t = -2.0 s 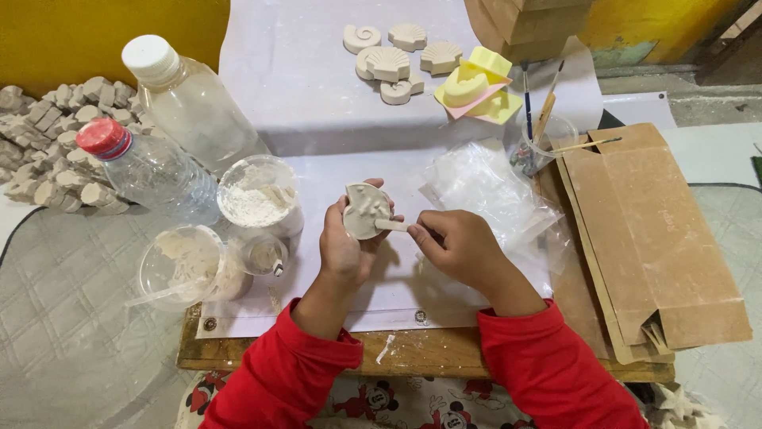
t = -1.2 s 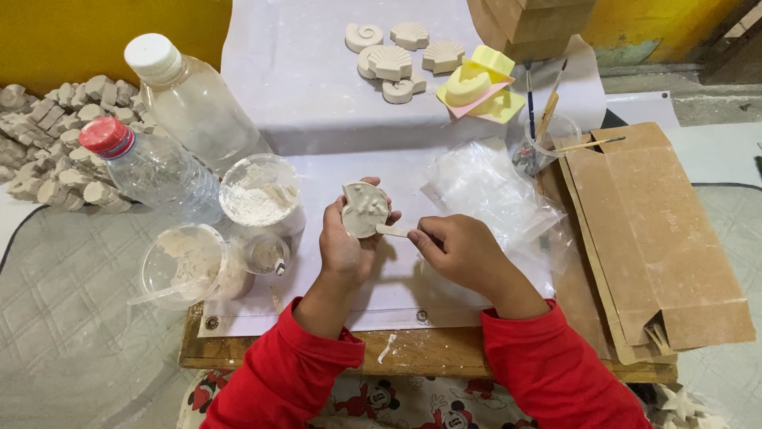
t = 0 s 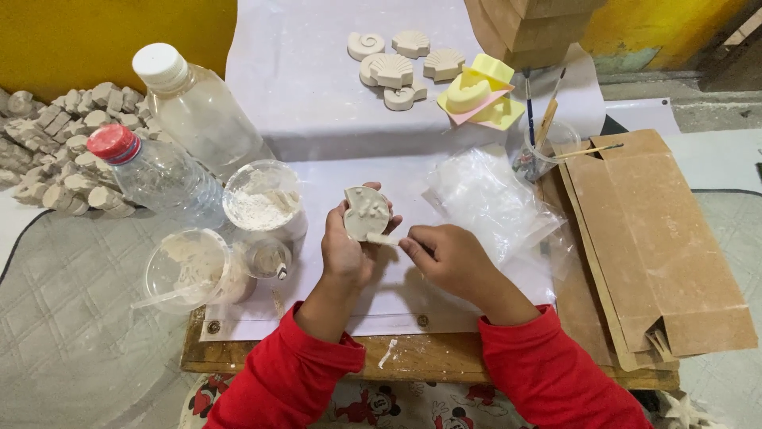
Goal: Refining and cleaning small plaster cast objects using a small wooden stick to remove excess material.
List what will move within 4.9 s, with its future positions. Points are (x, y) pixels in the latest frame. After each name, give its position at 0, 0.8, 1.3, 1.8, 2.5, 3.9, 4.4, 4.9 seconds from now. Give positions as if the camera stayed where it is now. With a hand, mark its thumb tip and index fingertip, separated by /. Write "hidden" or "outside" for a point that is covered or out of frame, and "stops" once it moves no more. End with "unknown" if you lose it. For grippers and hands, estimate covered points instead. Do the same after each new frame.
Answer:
spiral shell plaster cast: (366, 213) (384, 217) (397, 226) (403, 231) (447, 199) (411, 231) (409, 238) (418, 225)
small flat wooden stick: (391, 241) (424, 207) (414, 204) (418, 193) (482, 169) (435, 207) (434, 213) (435, 206)
left hand: (344, 204)/(375, 185) (359, 198)/(400, 193) (376, 204)/(409, 203) (385, 214)/(402, 181) (400, 216)/(402, 247) (378, 200)/(393, 230) (394, 213)/(400, 225) (397, 211)/(424, 222)
right hand: (406, 239)/(416, 260) (396, 232)/(405, 205) (410, 216)/(401, 200) (420, 210)/(400, 208) (474, 188)/(448, 181) (433, 215)/(416, 219) (425, 224)/(410, 229) (417, 229)/(414, 225)

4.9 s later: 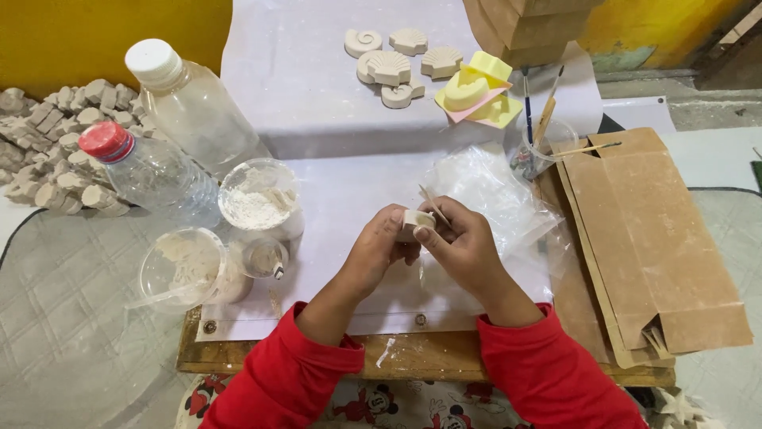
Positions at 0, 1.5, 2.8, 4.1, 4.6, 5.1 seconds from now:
spiral shell plaster cast: (417, 224) (383, 216) (393, 206) (383, 204) (374, 219) (381, 224)
small flat wooden stick: (433, 205) (437, 204) (433, 199) (468, 182) (405, 225) (398, 231)
left hand: (396, 210)/(422, 221) (371, 208)/(407, 220) (368, 198)/(396, 170) (356, 208)/(371, 180) (343, 199)/(386, 185) (355, 202)/(394, 197)
right hand: (416, 229)/(413, 224) (412, 219)/(405, 212) (411, 221)/(411, 182) (482, 192)/(445, 188) (419, 218)/(420, 250) (411, 225)/(417, 248)

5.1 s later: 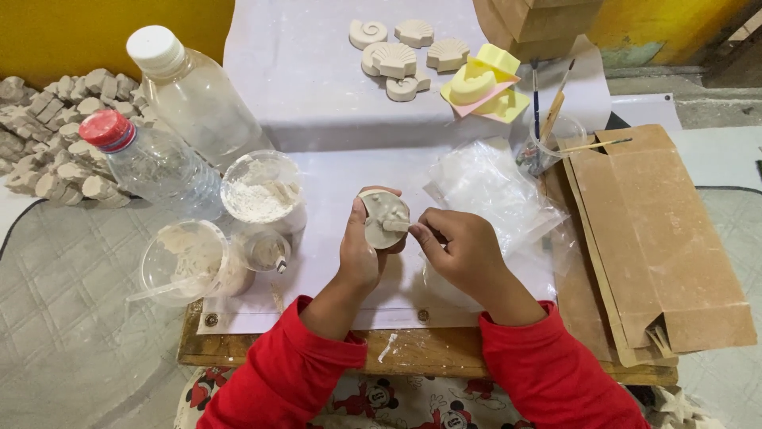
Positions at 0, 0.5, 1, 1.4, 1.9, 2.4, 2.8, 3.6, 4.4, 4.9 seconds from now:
small flat wooden stick: (401, 226) (399, 229) (397, 234) (400, 241) (400, 242) (399, 241) (404, 230) (405, 238) (403, 244) (400, 246)
right hand: (415, 221)/(420, 244) (412, 226)/(423, 251) (413, 229)/(422, 251) (411, 235)/(419, 253) (413, 236)/(421, 257) (407, 235)/(413, 253) (416, 226)/(426, 246) (418, 228)/(431, 245) (413, 234)/(425, 251) (412, 236)/(421, 252)

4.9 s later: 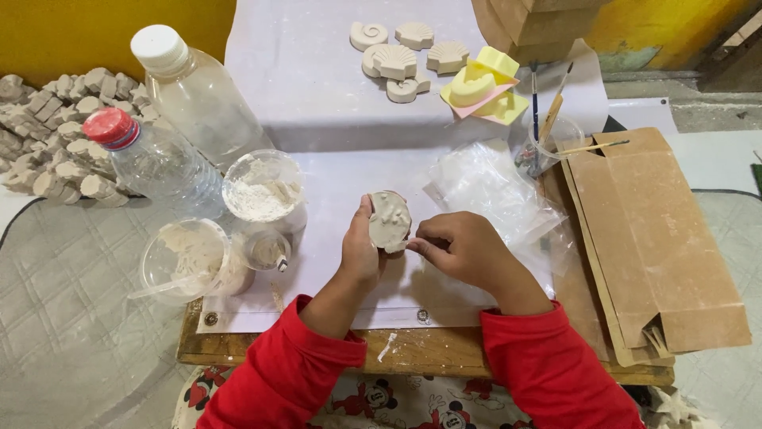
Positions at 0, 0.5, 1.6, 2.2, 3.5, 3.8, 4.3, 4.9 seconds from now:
spiral shell plaster cast: (389, 220) (389, 219) (393, 221) (394, 220) (393, 223) (399, 228) (403, 231) (404, 233)
small flat wooden stick: (401, 245) (404, 235) (406, 228) (404, 231) (414, 217) stops
left hand: (365, 196)/(402, 200) (363, 196)/(403, 202) (371, 199)/(407, 207) (371, 194)/(400, 222) (373, 201)/(408, 209) (383, 206)/(407, 216) (390, 209)/(414, 214) (394, 211)/(414, 219)
right hand: (413, 236)/(422, 252) (418, 228)/(428, 248) (418, 222)/(428, 244) (413, 226)/(427, 249) (429, 213)/(437, 240) (432, 209)/(440, 237) stops

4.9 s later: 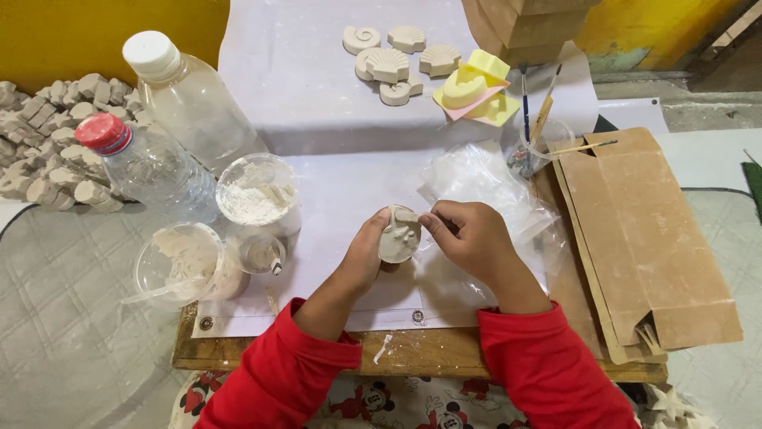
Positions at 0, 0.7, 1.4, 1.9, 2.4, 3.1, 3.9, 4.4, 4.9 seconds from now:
spiral shell plaster cast: (399, 235) (397, 232) (395, 231) (385, 225) (382, 224) (381, 221) (383, 231) (377, 209) (368, 207)
small flat wooden stick: (412, 217) (412, 225) (411, 217) (413, 227) (410, 221) (407, 232) (404, 253) (401, 269) (401, 269)
left hand: (388, 212)/(408, 221) (386, 210)/(408, 214) (385, 206)/(406, 219) (370, 204)/(404, 208) (368, 202)/(404, 205) (365, 201)/(400, 204) (361, 202)/(397, 199) (345, 194)/(383, 181) (333, 193)/(372, 173)
right hand: (425, 213)/(438, 242) (427, 219)/(440, 246) (427, 211)/(437, 242) (429, 220)/(444, 248) (426, 217)/(438, 251) (420, 225)/(438, 255) (371, 272)/(363, 207) (419, 212)/(420, 191) (399, 227)/(405, 185)

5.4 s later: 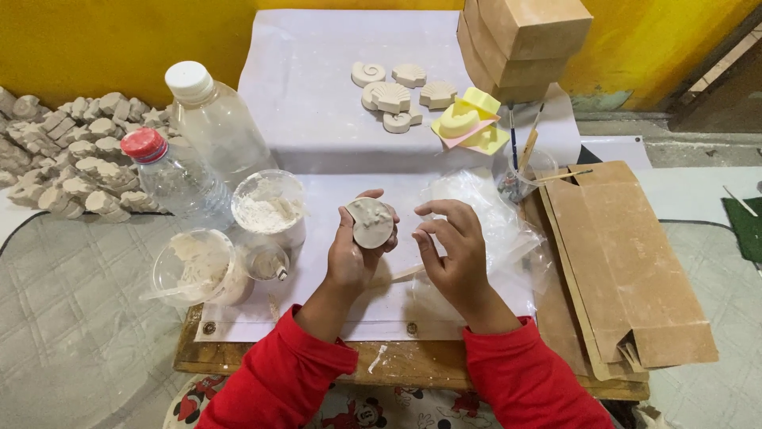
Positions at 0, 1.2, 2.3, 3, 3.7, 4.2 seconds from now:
spiral shell plaster cast: (370, 223) (367, 225) (395, 224) (391, 218) (376, 208) (384, 209)
small flat wooden stick: (399, 276) (399, 276) (399, 276) (399, 276) (405, 245) (414, 228)
left hand: (341, 206)/(380, 191) (338, 207)/(375, 193) (349, 210)/(377, 219) (366, 211)/(393, 198) (350, 206)/(363, 180) (365, 216)/(370, 183)
right hand: (413, 233)/(413, 232) (397, 239)/(387, 227) (410, 235)/(403, 208) (419, 222)/(414, 201) (425, 256)/(415, 249) (422, 225)/(415, 232)

